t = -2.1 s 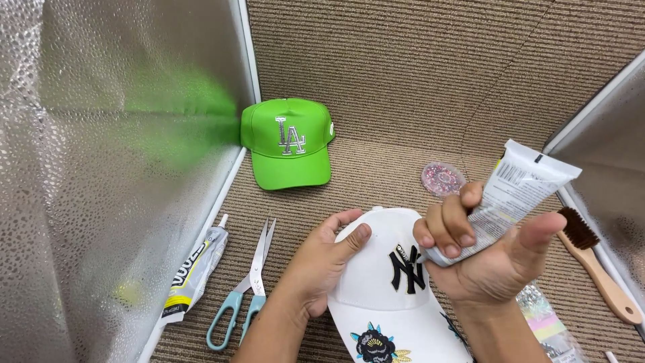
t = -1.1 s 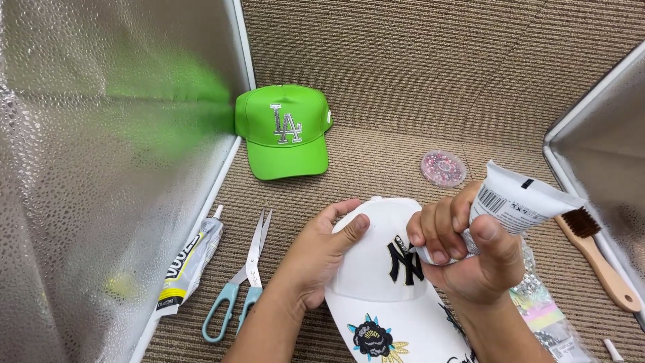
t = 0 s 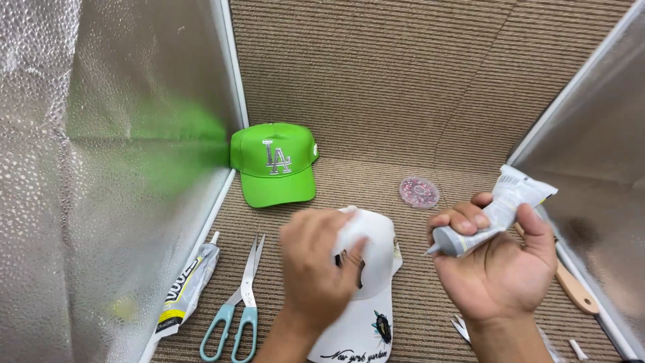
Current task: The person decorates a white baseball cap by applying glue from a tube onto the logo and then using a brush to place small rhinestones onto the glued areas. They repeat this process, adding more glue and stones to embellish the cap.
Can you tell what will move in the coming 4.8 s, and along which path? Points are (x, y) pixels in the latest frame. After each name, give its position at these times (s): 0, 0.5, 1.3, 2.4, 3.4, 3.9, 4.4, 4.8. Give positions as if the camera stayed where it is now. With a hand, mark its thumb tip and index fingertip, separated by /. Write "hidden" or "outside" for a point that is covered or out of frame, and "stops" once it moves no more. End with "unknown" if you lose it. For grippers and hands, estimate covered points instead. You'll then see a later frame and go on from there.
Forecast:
white NY baseball cap: (363, 282) (344, 278) (344, 278) (344, 278) (344, 278) (344, 278) (364, 294) (367, 299)
silver E7000 glue tube: (494, 214) (574, 286) (580, 335) (564, 328) (604, 333) (505, 264) (445, 265) (433, 255)
left hand: (367, 240)/(354, 213) (489, 333)/(488, 332) (499, 362)/(509, 342) (477, 330)/(476, 322) (403, 264)/(397, 275) (296, 208)/(295, 220) (315, 215)/(319, 246) (318, 219)/(323, 248)
right hand: (525, 208)/(496, 202) (604, 281)/(569, 274) (623, 320)/(588, 314) (569, 326)/(544, 313) (620, 352)/(598, 307) (564, 256)/(503, 238) (487, 300)/(420, 271) (460, 280)/(412, 270)

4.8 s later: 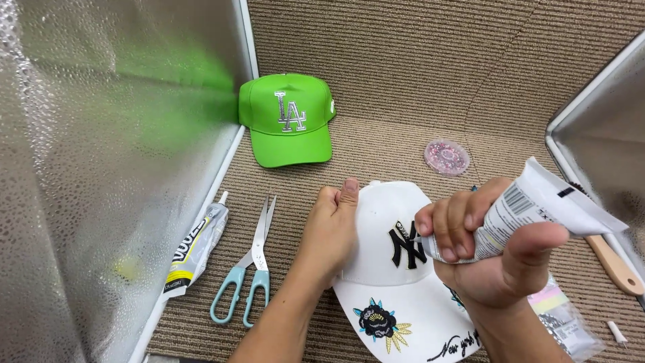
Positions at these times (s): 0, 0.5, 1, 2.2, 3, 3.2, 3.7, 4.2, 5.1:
silver E7000 glue tube: (514, 215) (507, 213) (502, 209) (492, 209) (509, 208) (506, 206) (507, 205) (507, 209) (499, 208)
left hand: (349, 180)/(353, 212) (353, 180)/(354, 213) (355, 180)/(355, 213) (359, 180)/(357, 214) stops
right hand: (565, 242)/(476, 233) (547, 230)/(472, 229) (526, 222)/(468, 226) (505, 220)/(463, 227) (501, 206)/(477, 221) (496, 206)/(475, 219) (496, 206)/(477, 220) (493, 215)/(475, 223) (479, 215)/(469, 223)

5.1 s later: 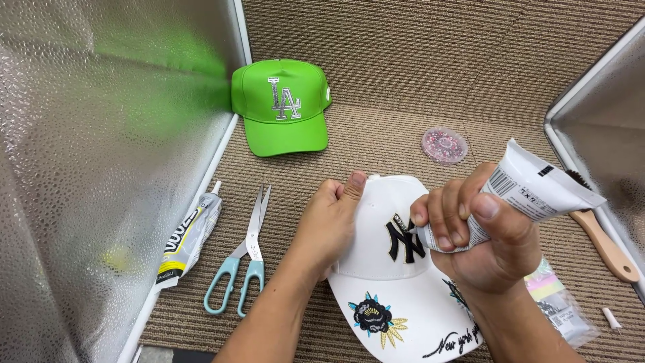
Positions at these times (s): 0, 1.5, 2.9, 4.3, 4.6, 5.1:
silver E7000 glue tube: (502, 198) (505, 194) (509, 176) (506, 175) (504, 177) (507, 172)
right hand: (480, 205)/(470, 214) (487, 199)/(476, 212) (482, 218)/(462, 181) (485, 213)/(462, 180) (482, 219)/(459, 183) (490, 210)/(463, 178)

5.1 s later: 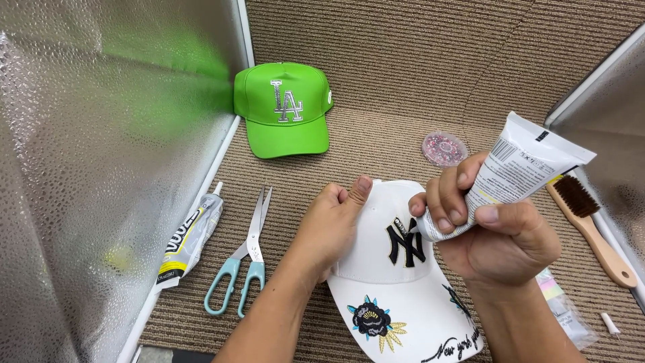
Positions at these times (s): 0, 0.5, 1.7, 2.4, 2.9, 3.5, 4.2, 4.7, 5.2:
white NY baseball cap: (394, 265) (385, 271) (383, 258) stops
silver E7000 glue tube: (508, 177) (580, 162) (439, 210) stops
black rhinestone picker pen with blue tip: hidden (475, 204) (475, 204) (475, 204) (475, 204) (607, 253) (586, 268) (576, 269) (574, 269)
left hand: (365, 178)/(356, 212) (349, 173)/(354, 202) (292, 158)/(302, 166) (291, 154)/(303, 154) (296, 155)/(303, 177) (385, 176)/(388, 157) (525, 294)/(546, 261) (528, 292)/(542, 256) (526, 291)/(536, 250)
right hand: (491, 214)/(464, 182) (632, 138)/(622, 129) (634, 286)/(632, 282) outside (516, 209)/(487, 194) (611, 262)/(612, 256) (589, 277)/(586, 275) (580, 278)/(568, 272) (578, 278)/(566, 273)

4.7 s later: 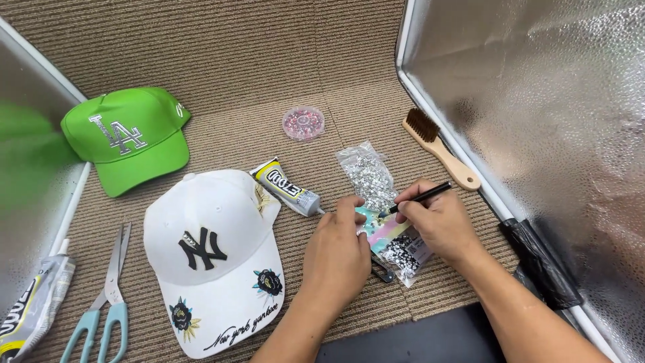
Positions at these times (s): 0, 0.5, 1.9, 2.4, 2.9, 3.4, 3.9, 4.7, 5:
black rhinestone picker pen with blue tip: (416, 199) (413, 200) (423, 194) (436, 193) (226, 221) (239, 223) (255, 230) stops
left hand: (359, 239)/(359, 202) (359, 238)/(354, 199) (365, 231)/(352, 187) (60, 192)/(88, 168) (120, 203)/(129, 192) (126, 199)/(140, 209) stops
right hand: (403, 209)/(395, 206) (401, 209)/(394, 208) (410, 200)/(401, 196) (440, 193)/(422, 192) (257, 216)/(229, 218) (249, 230)/(238, 220) (257, 241)/(249, 227) stops

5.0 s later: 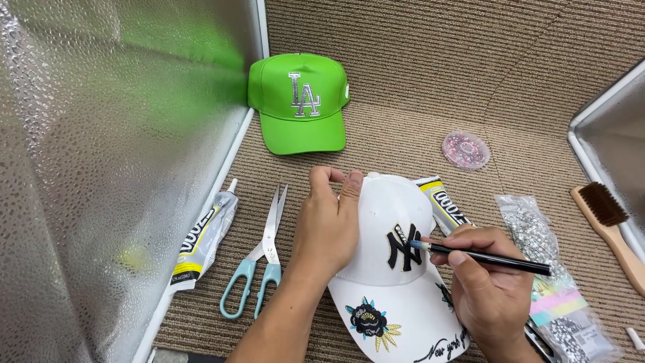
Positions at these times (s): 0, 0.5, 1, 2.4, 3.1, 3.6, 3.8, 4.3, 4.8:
black rhinestone picker pen with blue tip: (481, 257) (488, 256) (479, 259) (459, 229) (454, 228) (457, 227) (456, 227) (458, 223) (522, 223)
left hand: (352, 174)/(341, 182) (352, 174)/(341, 183) (352, 174)/(341, 182) (356, 182)/(348, 171) (361, 183)/(351, 170) (360, 184)/(350, 170) (362, 183)/(350, 168) stops
right hand: (455, 261)/(455, 244) (467, 261)/(467, 242) (454, 261)/(451, 249) (406, 250)/(432, 207) (403, 246)/(428, 205) (404, 249)/(431, 201) (403, 247)/(430, 201) (403, 246)/(434, 197) (466, 225)/(502, 188)

